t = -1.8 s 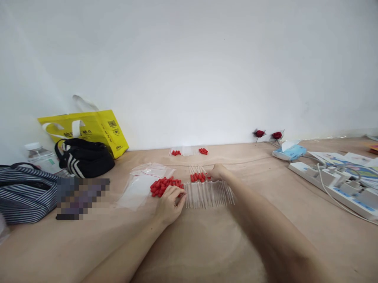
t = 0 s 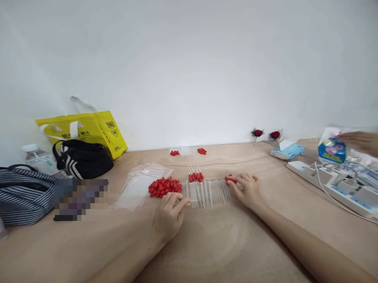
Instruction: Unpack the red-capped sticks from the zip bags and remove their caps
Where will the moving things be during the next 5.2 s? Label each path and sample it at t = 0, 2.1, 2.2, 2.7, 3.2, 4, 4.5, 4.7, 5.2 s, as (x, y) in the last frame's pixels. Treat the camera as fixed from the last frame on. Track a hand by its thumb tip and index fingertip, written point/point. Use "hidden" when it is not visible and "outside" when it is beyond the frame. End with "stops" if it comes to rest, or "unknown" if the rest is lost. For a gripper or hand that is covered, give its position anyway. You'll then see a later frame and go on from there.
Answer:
clear glass stick: (198, 169) hidden (206, 166) (210, 191) (197, 210) (190, 182) (217, 191) (221, 191) hidden
red rubber cap: (201, 176) hidden (212, 172) (223, 192) (205, 211) (233, 172) (232, 176) (232, 176) hidden
left hand: (186, 202)/(190, 201) (218, 219)/(218, 205) (220, 214)/(220, 203) (199, 204)/(196, 192) (195, 211)/(196, 213) (188, 187)/(190, 188) (214, 186)/(215, 187) (214, 188)/(216, 181) (197, 189)/(195, 188)

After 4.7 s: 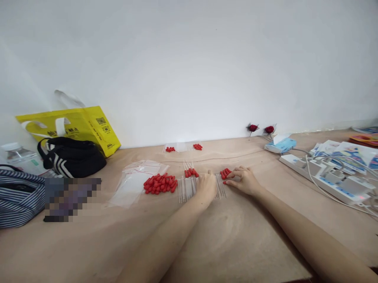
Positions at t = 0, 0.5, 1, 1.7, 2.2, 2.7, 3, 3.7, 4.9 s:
clear glass stick: hidden (192, 166) (190, 167) (198, 190) (194, 206) (191, 201) (192, 189) (219, 183) hidden
red rubber cap: hidden (196, 174) (193, 176) (210, 190) (202, 206) (211, 196) (230, 173) (232, 174) hidden
left hand: (210, 184)/(211, 177) (192, 185)/(191, 184) (177, 197)/(178, 198) (183, 198)/(184, 186) (194, 205)/(192, 208) (188, 202)/(190, 205) (189, 192)/(195, 193) (213, 182)/(215, 174) (179, 200)/(179, 195)
right hand: (226, 182)/(227, 180) (226, 173)/(224, 176) (190, 169)/(197, 174) (209, 192)/(209, 189) (204, 204)/(204, 205) (217, 196)/(212, 197) (231, 175)/(229, 174) (233, 176)/(232, 178) (194, 173)/(197, 174)

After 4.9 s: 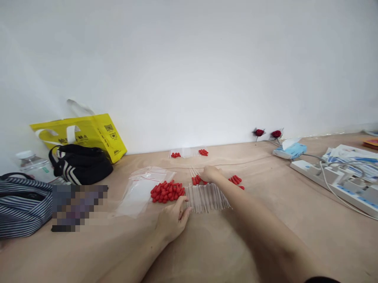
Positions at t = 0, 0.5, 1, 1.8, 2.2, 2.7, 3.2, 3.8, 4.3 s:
clear glass stick: (199, 174) (213, 167) (210, 214) (210, 224) (185, 192) (189, 195) (191, 199) hidden hidden
red rubber cap: (204, 182) (222, 173) (217, 215) (219, 224) (249, 180) (242, 184) hidden hidden hidden
left hand: (188, 209)/(187, 204) (187, 207)/(188, 204) (207, 214)/(210, 212) (202, 221)/(201, 224) (184, 194)/(183, 200) (190, 189)/(188, 187) (191, 193)/(188, 190) (186, 204)/(179, 215) (184, 203)/(180, 213)
right hand: (202, 180)/(204, 180) (219, 173)/(219, 174) (217, 215)/(214, 212) (225, 221)/(219, 224) (246, 182)/(245, 179) (245, 183)/(245, 185) (232, 196)/(228, 191) (207, 176)/(207, 177) (200, 172)/(202, 175)

